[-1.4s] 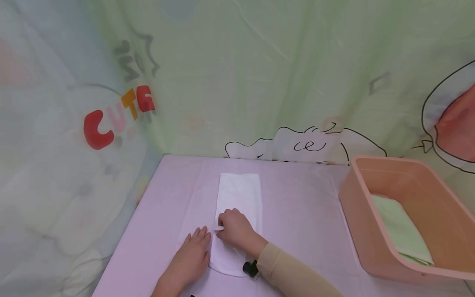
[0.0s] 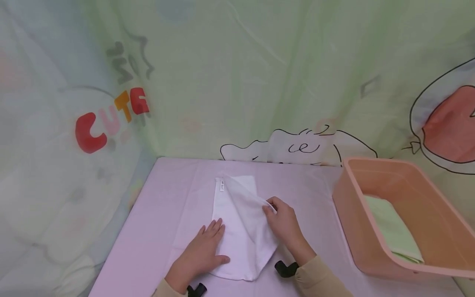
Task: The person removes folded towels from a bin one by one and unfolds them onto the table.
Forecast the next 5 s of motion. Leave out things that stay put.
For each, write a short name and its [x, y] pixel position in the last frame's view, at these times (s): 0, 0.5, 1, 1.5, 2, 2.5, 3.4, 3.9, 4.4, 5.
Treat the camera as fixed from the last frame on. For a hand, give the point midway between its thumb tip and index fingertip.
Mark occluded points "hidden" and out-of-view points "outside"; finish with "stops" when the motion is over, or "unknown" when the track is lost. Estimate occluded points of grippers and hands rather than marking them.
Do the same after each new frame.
white towel: [241, 227] [249, 226] [257, 226] [263, 228] stops
right hand: [275, 207] [293, 211] [313, 222] [323, 236] [326, 245] [325, 253] [309, 218] [280, 204] [267, 206] [268, 203]

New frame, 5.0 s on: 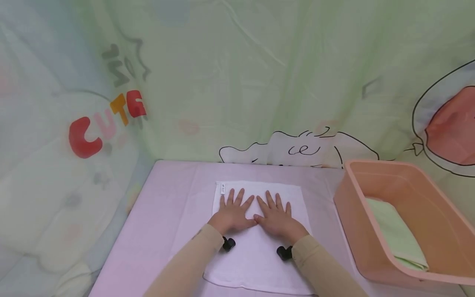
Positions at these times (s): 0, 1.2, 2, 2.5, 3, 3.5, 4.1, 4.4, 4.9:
right hand: [268, 206] [282, 196] [285, 195] [284, 195] [282, 193] [275, 210] [273, 246] [275, 253] [279, 256]

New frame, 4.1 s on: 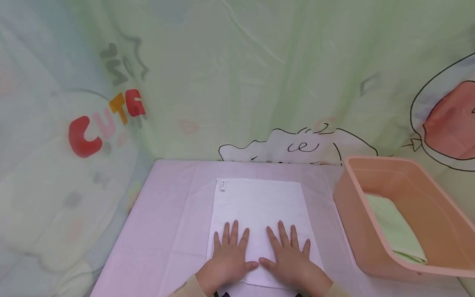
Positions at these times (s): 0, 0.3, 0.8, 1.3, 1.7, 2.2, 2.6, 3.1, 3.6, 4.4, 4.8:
right hand: [274, 242] [275, 250] [279, 252] [283, 258] [286, 262] [285, 262] [287, 260] [281, 210] [272, 185] stops

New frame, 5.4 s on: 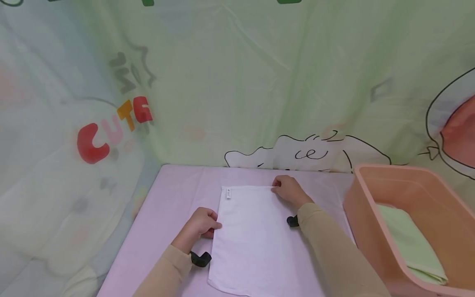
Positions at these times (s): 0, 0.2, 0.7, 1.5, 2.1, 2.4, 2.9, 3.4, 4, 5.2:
white towel: [264, 239] [262, 240] [252, 239] [229, 238] [214, 238] [206, 238] [198, 238] [189, 239] [180, 240] [180, 239]
left hand: [232, 225] [230, 225] [218, 223] [196, 223] [181, 222] [175, 221] [164, 221] [153, 221] [143, 221] [187, 198]
right hand: [283, 189] [281, 189] [273, 189] [253, 188] [239, 189] [232, 189] [223, 190] [216, 191] [210, 190] [216, 202]

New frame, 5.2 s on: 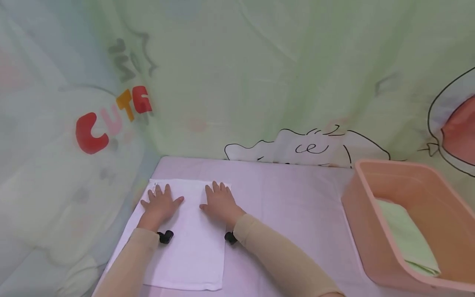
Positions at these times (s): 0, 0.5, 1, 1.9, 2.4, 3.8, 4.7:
left hand: [186, 191] [187, 190] [187, 189] [186, 213] [177, 230] [190, 195] [249, 161]

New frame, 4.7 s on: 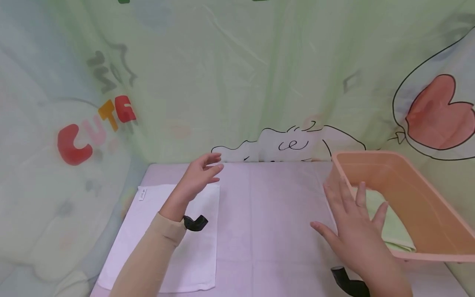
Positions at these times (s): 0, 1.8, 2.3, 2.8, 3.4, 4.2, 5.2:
peach plastic bin: [392, 208] [392, 208] [394, 211] [385, 215] [365, 223] [353, 231] [329, 240]
light green folded towel: [388, 219] [388, 219] [388, 219] [373, 223] [346, 232] [335, 238] [314, 248]
left hand: [233, 161] [323, 171] [326, 176] [323, 174] [328, 172] [348, 180] [346, 194]

